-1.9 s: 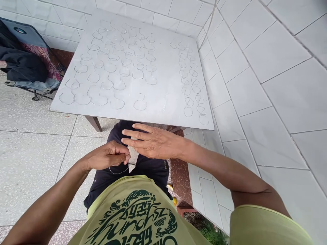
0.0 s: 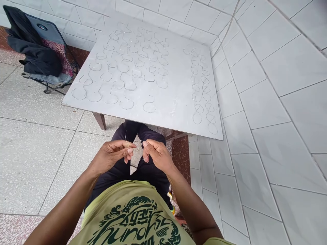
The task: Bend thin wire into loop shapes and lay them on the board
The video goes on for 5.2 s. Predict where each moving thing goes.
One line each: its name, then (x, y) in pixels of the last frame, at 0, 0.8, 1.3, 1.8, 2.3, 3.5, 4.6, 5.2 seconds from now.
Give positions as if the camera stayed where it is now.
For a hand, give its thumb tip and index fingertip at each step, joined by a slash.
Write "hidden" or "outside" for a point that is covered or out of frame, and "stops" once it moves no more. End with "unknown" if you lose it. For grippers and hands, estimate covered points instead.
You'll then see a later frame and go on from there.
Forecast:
thin bent wire loop: (134, 143) (133, 145) (134, 142) (135, 145) (138, 142) (139, 143) (154, 133) (148, 141)
left hand: (133, 151)/(136, 149) (132, 149)/(136, 145) (131, 149)/(134, 141) (134, 146)/(137, 150) (136, 143)/(138, 139) (139, 146)/(140, 148) (135, 147)/(135, 148) (147, 132)/(148, 139)
right hand: (144, 143)/(147, 157) (142, 148)/(144, 163) (143, 145)/(143, 157) (143, 152)/(134, 148) (145, 148)/(140, 146) (144, 146)/(140, 147) (162, 132)/(158, 136) (152, 146)/(147, 144)

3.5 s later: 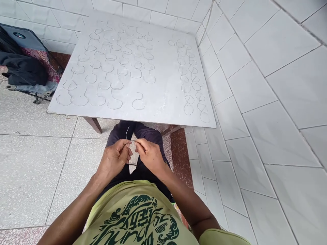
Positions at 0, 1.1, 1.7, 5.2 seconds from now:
thin bent wire loop: (131, 142) (143, 130) (137, 138) hidden
left hand: (130, 145)/(133, 146) (127, 146)/(129, 148) (135, 130)/(138, 137) (112, 145)/(112, 146)
right hand: (136, 144)/(133, 145) (152, 128)/(149, 133) (143, 143)/(138, 141) (153, 77)/(154, 76)

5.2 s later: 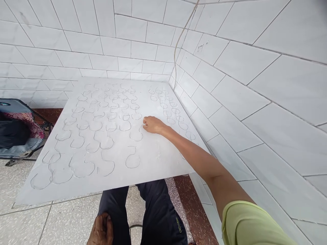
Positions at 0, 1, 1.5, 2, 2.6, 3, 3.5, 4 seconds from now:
thin bent wire loop: (143, 127) (138, 239) outside outside outside (154, 243) (152, 235) (154, 238)
left hand: (107, 220)/(107, 219) (113, 222)/(121, 200) (134, 224)/(136, 234) (141, 224)/(141, 231) (147, 229)/(148, 239) (144, 219)/(149, 225) (152, 236)/(153, 233) (144, 233)/(145, 229)
right hand: (144, 127)/(145, 126) (155, 193)/(157, 193) (164, 233)/(152, 212) (159, 229)/(148, 230) (159, 238)/outside (154, 222)/(151, 234) (150, 212)/(146, 221) (160, 231)/(155, 232)

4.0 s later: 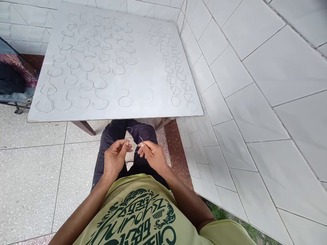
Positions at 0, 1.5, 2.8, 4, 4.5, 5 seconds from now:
thin bent wire loop: (134, 140) (132, 155) (130, 161) (127, 153) (127, 155) (123, 139)
left hand: (129, 143)/(130, 143) (128, 148)/(131, 154) (132, 163)/(127, 171) (122, 153)/(126, 150) (123, 154)/(127, 152) (119, 149)/(123, 146)
right hand: (141, 144)/(138, 147) (134, 153)/(137, 160) (132, 158)/(138, 159) (130, 147)/(124, 146) (128, 149)/(126, 150) (131, 148)/(126, 141)

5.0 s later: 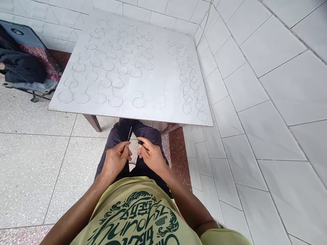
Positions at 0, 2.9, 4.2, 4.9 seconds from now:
thin bent wire loop: (133, 137) (172, 66) (172, 60) (172, 60)
thin bent wire loop: (138, 100) (138, 100) (139, 125) (133, 133)
left hand: (128, 147)/(132, 144) (115, 146)/(118, 145) (134, 134)/(136, 131) (131, 139)/(130, 145)
right hand: (140, 147)/(136, 140) (174, 58)/(172, 61) (150, 119)/(149, 120) (137, 136)/(132, 132)

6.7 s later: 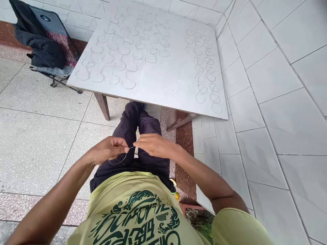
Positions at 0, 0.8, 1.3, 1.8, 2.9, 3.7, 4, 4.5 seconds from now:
thin bent wire loop: (123, 154) (128, 131) (128, 134) (127, 130) (128, 138) (131, 142) (130, 143) (128, 149)
left hand: (131, 151)/(126, 152) (118, 133)/(127, 133) (119, 130)/(125, 139) (114, 126)/(119, 132) (128, 138)/(129, 133) (130, 141)/(132, 138) (129, 139)/(128, 147) (127, 139)/(125, 148)
right hand: (139, 147)/(135, 151) (143, 138)/(141, 141) (138, 142)/(135, 141) (142, 130)/(136, 127) (132, 136)/(135, 145) (130, 138)/(134, 146) (128, 141)/(133, 149) (132, 135)/(129, 140)

